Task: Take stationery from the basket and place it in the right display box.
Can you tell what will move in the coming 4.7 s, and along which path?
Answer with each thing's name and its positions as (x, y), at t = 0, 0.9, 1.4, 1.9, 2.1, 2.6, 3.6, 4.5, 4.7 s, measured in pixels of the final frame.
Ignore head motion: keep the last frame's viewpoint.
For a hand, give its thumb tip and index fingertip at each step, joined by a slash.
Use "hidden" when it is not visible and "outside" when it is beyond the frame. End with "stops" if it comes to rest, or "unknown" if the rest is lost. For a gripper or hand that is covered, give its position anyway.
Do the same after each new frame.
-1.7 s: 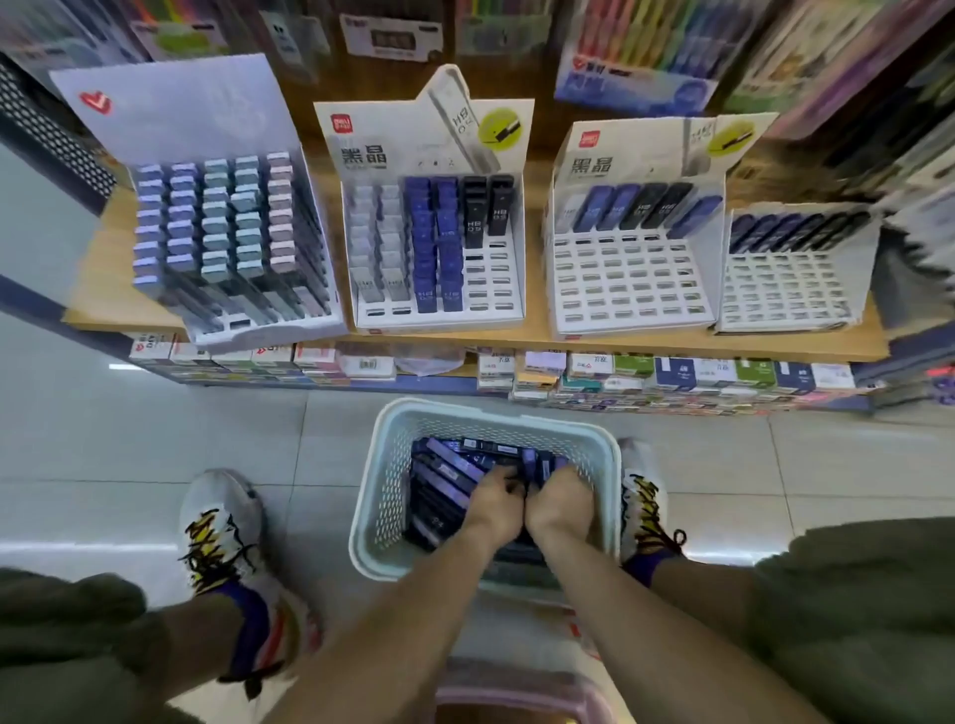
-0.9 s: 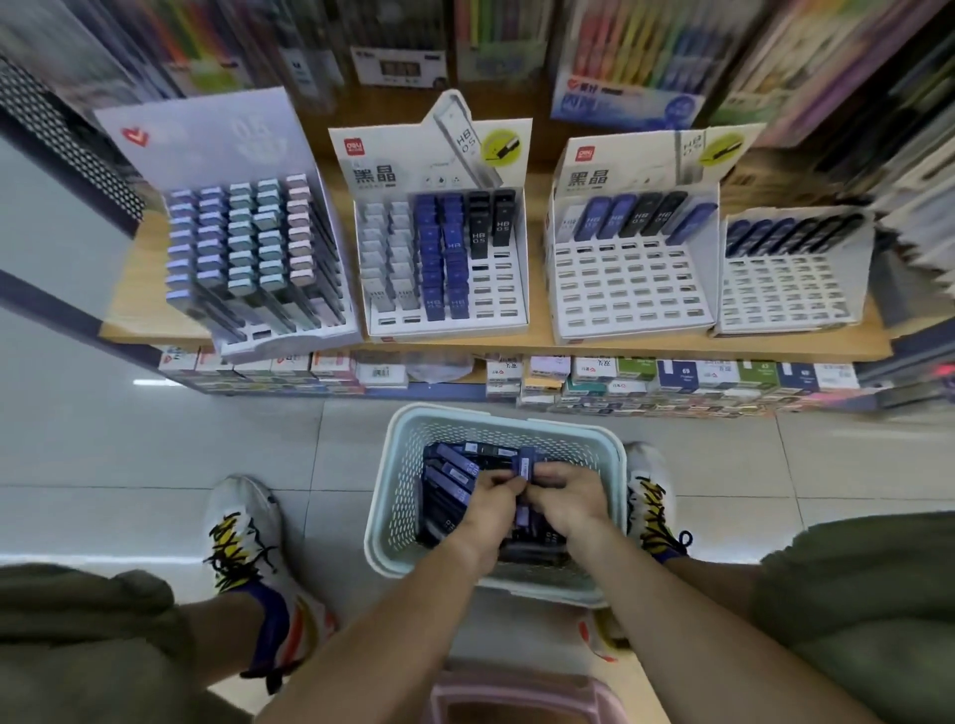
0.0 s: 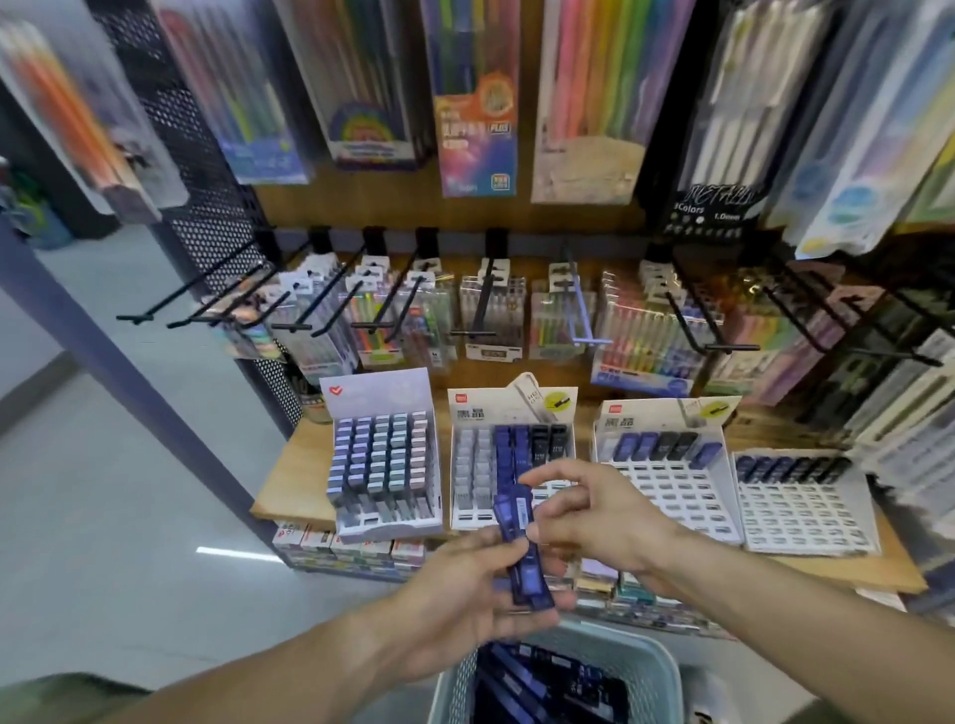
blue pencil lead case: (525, 540) (554, 508) (545, 485) (540, 479) (548, 487) (637, 452) (620, 447) (607, 454) (606, 452)
blue pencil lead case: (515, 548) (529, 508) (495, 494) (502, 478) (506, 478) (561, 486) (605, 511) (594, 511) (593, 490)
blue pencil lead case: (506, 534) (512, 512) (485, 491) (514, 492) (525, 492) (552, 494) (594, 505) (582, 507) (582, 504)
left hand: (534, 541)/(547, 539) (548, 524)/(538, 500) (514, 493)/(508, 496) (541, 480)/(518, 496) (540, 482)/(528, 500) (588, 495)/(589, 501) (599, 512)/(591, 474) (611, 514)/(595, 500) (603, 499)/(607, 510)
right hand: (531, 538)/(520, 487) (559, 492)/(545, 454) (577, 490)/(568, 477) (542, 505)/(554, 499) (553, 473)/(565, 466) (654, 442)/(662, 432) (634, 444)/(626, 434) (626, 450)/(616, 443) (599, 451)/(614, 479)

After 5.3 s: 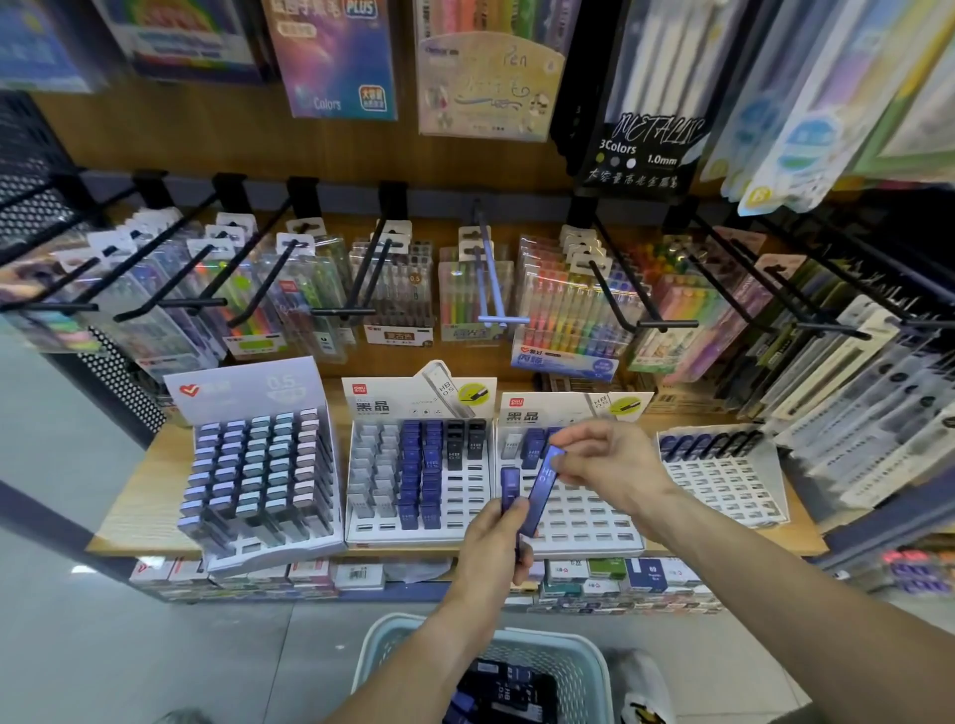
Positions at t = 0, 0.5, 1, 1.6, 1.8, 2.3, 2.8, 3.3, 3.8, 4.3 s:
blue pencil lead case: (542, 490) (561, 453) (554, 452) hidden hidden hidden (555, 446) stops
blue pencil lead case: (509, 494) (514, 519) (525, 509) (545, 465) (542, 452) (534, 463) stops
left hand: (519, 507)/(532, 520) (521, 519)/(532, 519) (536, 525)/(521, 500) (537, 529)/(530, 486) (512, 590)/(540, 535) (500, 580)/(534, 525) (463, 590)/(511, 548) outside outside/(431, 712) (444, 722)/(449, 704)
right hand: (552, 460)/(554, 445) (576, 455)/(566, 446) (578, 446)/(554, 434) (559, 444)/(561, 433) (559, 445)/(553, 436) (549, 464)/(541, 455) (533, 498)/(539, 482) outside/(485, 707) outside/(448, 686) outside/(440, 705)

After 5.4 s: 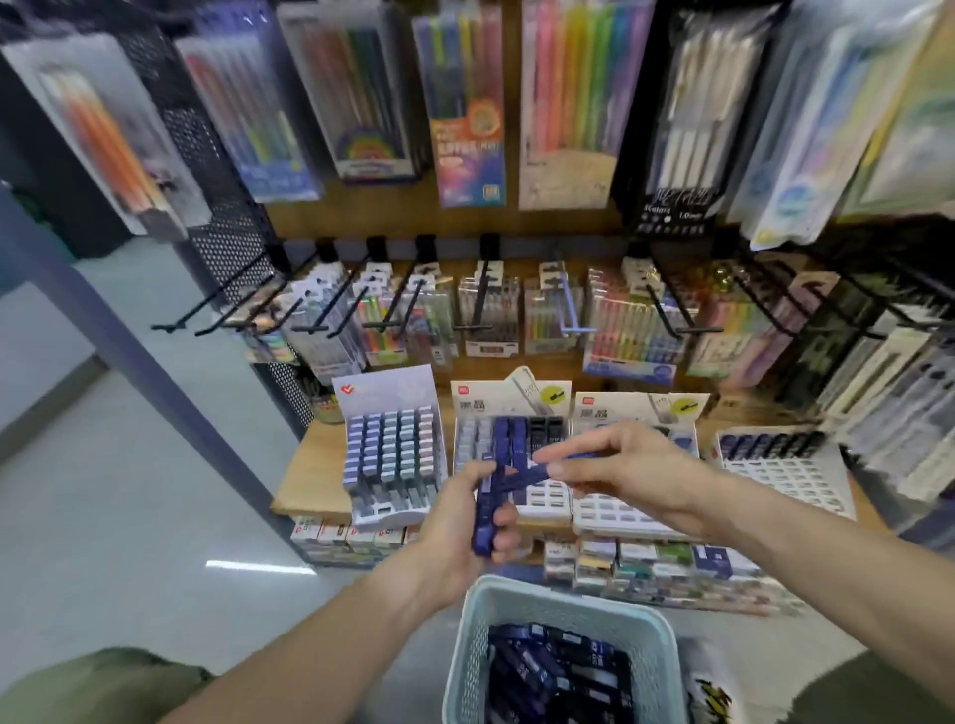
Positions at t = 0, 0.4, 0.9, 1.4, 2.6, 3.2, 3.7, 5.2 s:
blue pencil lead case: (530, 476) (538, 440) (584, 413) (628, 426) hidden hidden hidden (622, 441)
blue pencil lead case: (486, 515) (490, 435) (500, 482) (562, 475) (599, 476) (605, 482) (613, 441) (601, 452)
blue pencil lead case: (480, 521) (483, 443) (494, 488) (551, 473) (565, 473) (558, 466) (579, 505) (585, 476)
left hand: (496, 467)/(517, 485) (530, 435)/(507, 464) (503, 454)/(538, 469) (566, 461)/(573, 459) (608, 491)/(595, 477) (608, 475)/(601, 470) (580, 515)/(589, 498) (584, 463)/(579, 453)
right hand: (551, 478)/(537, 465) (550, 447)/(557, 405) (595, 398)/(609, 382) (640, 416)/(640, 407) (609, 448)/(609, 435) (596, 456)/(595, 436) (626, 439)/(619, 430) (601, 474)/(607, 467)

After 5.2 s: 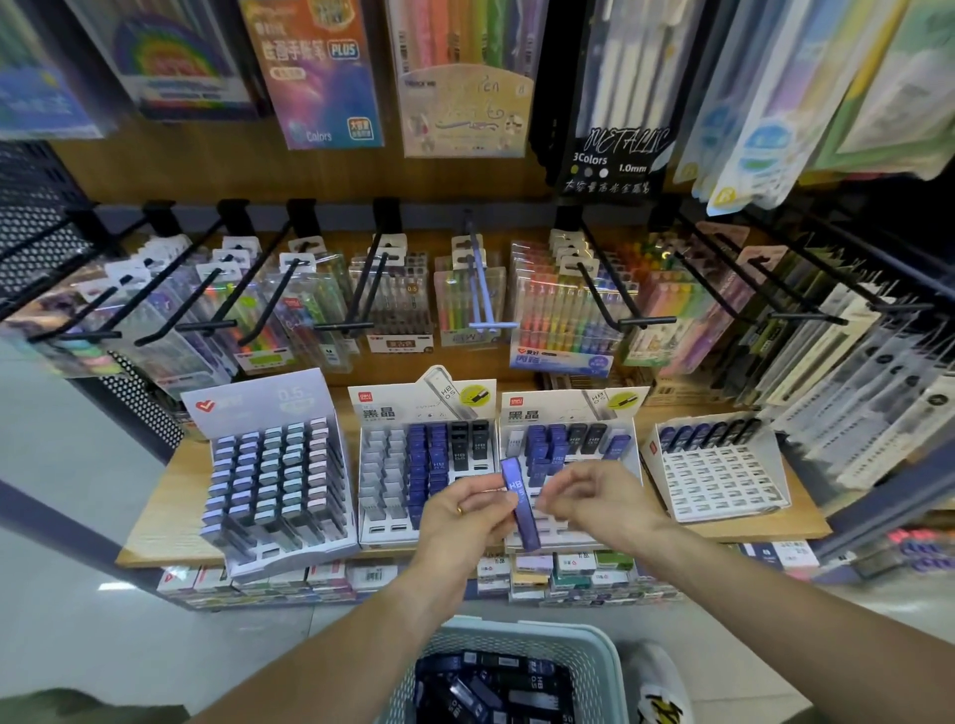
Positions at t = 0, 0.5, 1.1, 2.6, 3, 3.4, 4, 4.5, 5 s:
blue pencil lead case: (519, 503) (570, 459) (560, 470) stops
left hand: (516, 495)/(510, 481) (505, 550)/(535, 498) (476, 576)/(530, 512) (454, 628)/(481, 567) outside/(453, 675) outside outside outside outside/(471, 696)
right hand: (536, 505)/(543, 496) (583, 452)/(583, 441) (577, 469)/(564, 459) (527, 655)/(514, 598) outside/(528, 686) outside/(518, 696) outside/(523, 707) outside/(519, 720) (476, 712)/(485, 697)

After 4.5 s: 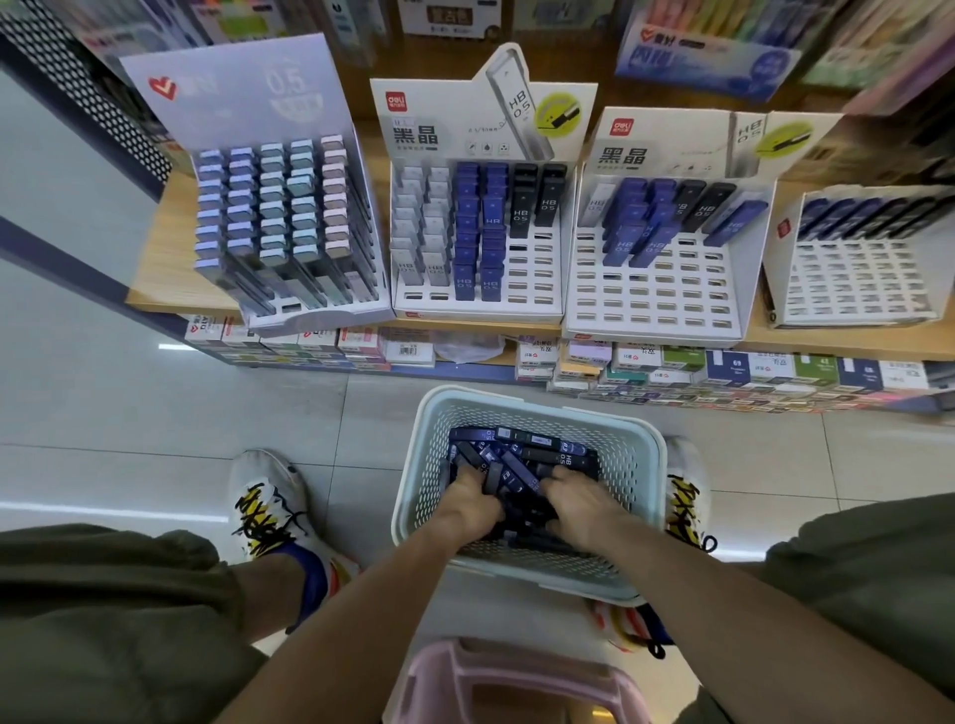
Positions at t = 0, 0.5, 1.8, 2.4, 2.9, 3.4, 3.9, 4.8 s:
black pencil lead case: hidden (533, 457) (523, 313) (528, 245) (525, 197) (557, 193) (548, 202) hidden
clear pencil lead case: hidden hidden hidden hidden (466, 209) (471, 243) (491, 224) (519, 254)
black pencil lead case: hidden hidden hidden hidden (452, 220) (457, 253) (473, 244) (490, 282)
bunch of black pencil lead cases: hidden (516, 489) (483, 344) (473, 243) (427, 220) (441, 249) (459, 248) (474, 282)
left hand: (492, 510)/(484, 487) (504, 486)/(502, 463) (527, 392)/(535, 396) (575, 233)/(559, 231) (527, 209)/(497, 209) (476, 236)/(493, 225) (504, 219)/(508, 210) (534, 262)/(528, 260)
right hand: (555, 520)/(545, 486) (510, 477)/(518, 466) (545, 224)/(505, 190) (518, 178)/(525, 128) (547, 129)/(546, 72) (579, 171)/(570, 146) (557, 205)/(541, 187) (511, 209)/(514, 185)

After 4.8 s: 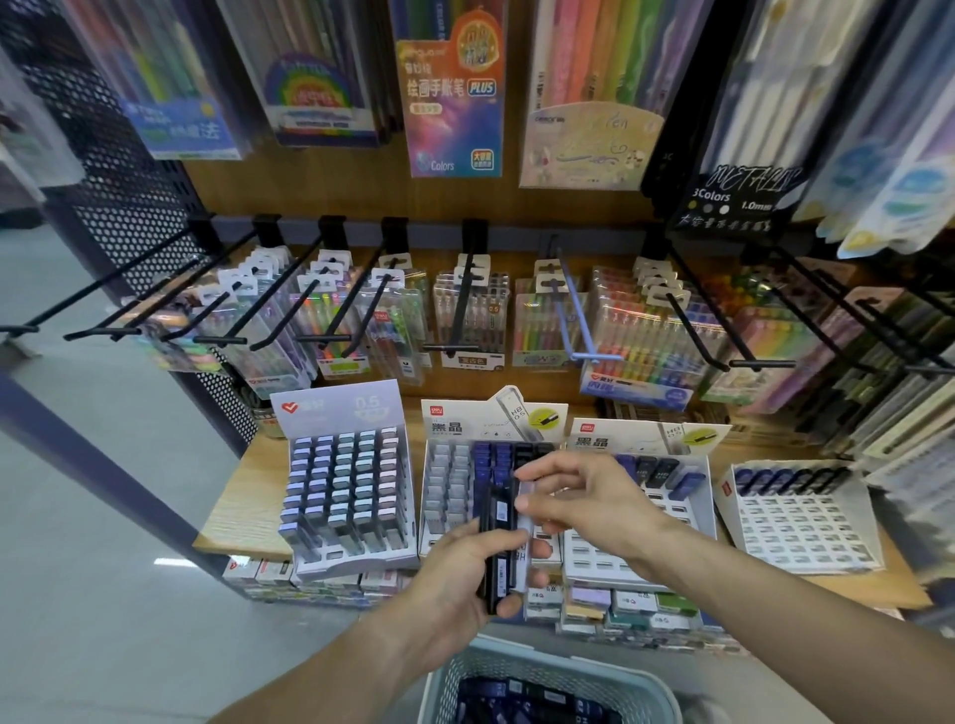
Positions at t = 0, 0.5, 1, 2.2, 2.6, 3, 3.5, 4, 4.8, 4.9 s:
clear pencil lead case: (524, 530) (527, 520) (492, 499) (461, 490) (434, 520) (426, 527) hidden hidden hidden hidden
black pencil lead case: (503, 549) (490, 549) (440, 552) (407, 559) (398, 572) (382, 580) (407, 568) (493, 517) (537, 545) (541, 508)
bunch of black pencil lead cases: (491, 549) (479, 551) (427, 557) (395, 564) (381, 577) (363, 583) (382, 575) (439, 547) (450, 515) (450, 511)
left hand: (535, 538)/(530, 529) (520, 530)/(532, 527) (466, 539)/(471, 525) (412, 549)/(427, 539) (400, 548)/(424, 558) (403, 560)/(401, 579) (418, 559)/(428, 567) (479, 534)/(482, 534) (502, 512)/(492, 535) (491, 502)/(494, 525)
right hand: (517, 501)/(518, 482) (523, 487)/(538, 471) (522, 466)/(513, 448) (477, 478)/(477, 463) (441, 510)/(436, 496) (425, 526)/(425, 515) (428, 494)/(420, 488) (513, 486)/(501, 461) (524, 535)/(514, 484) (536, 503)/(524, 451)

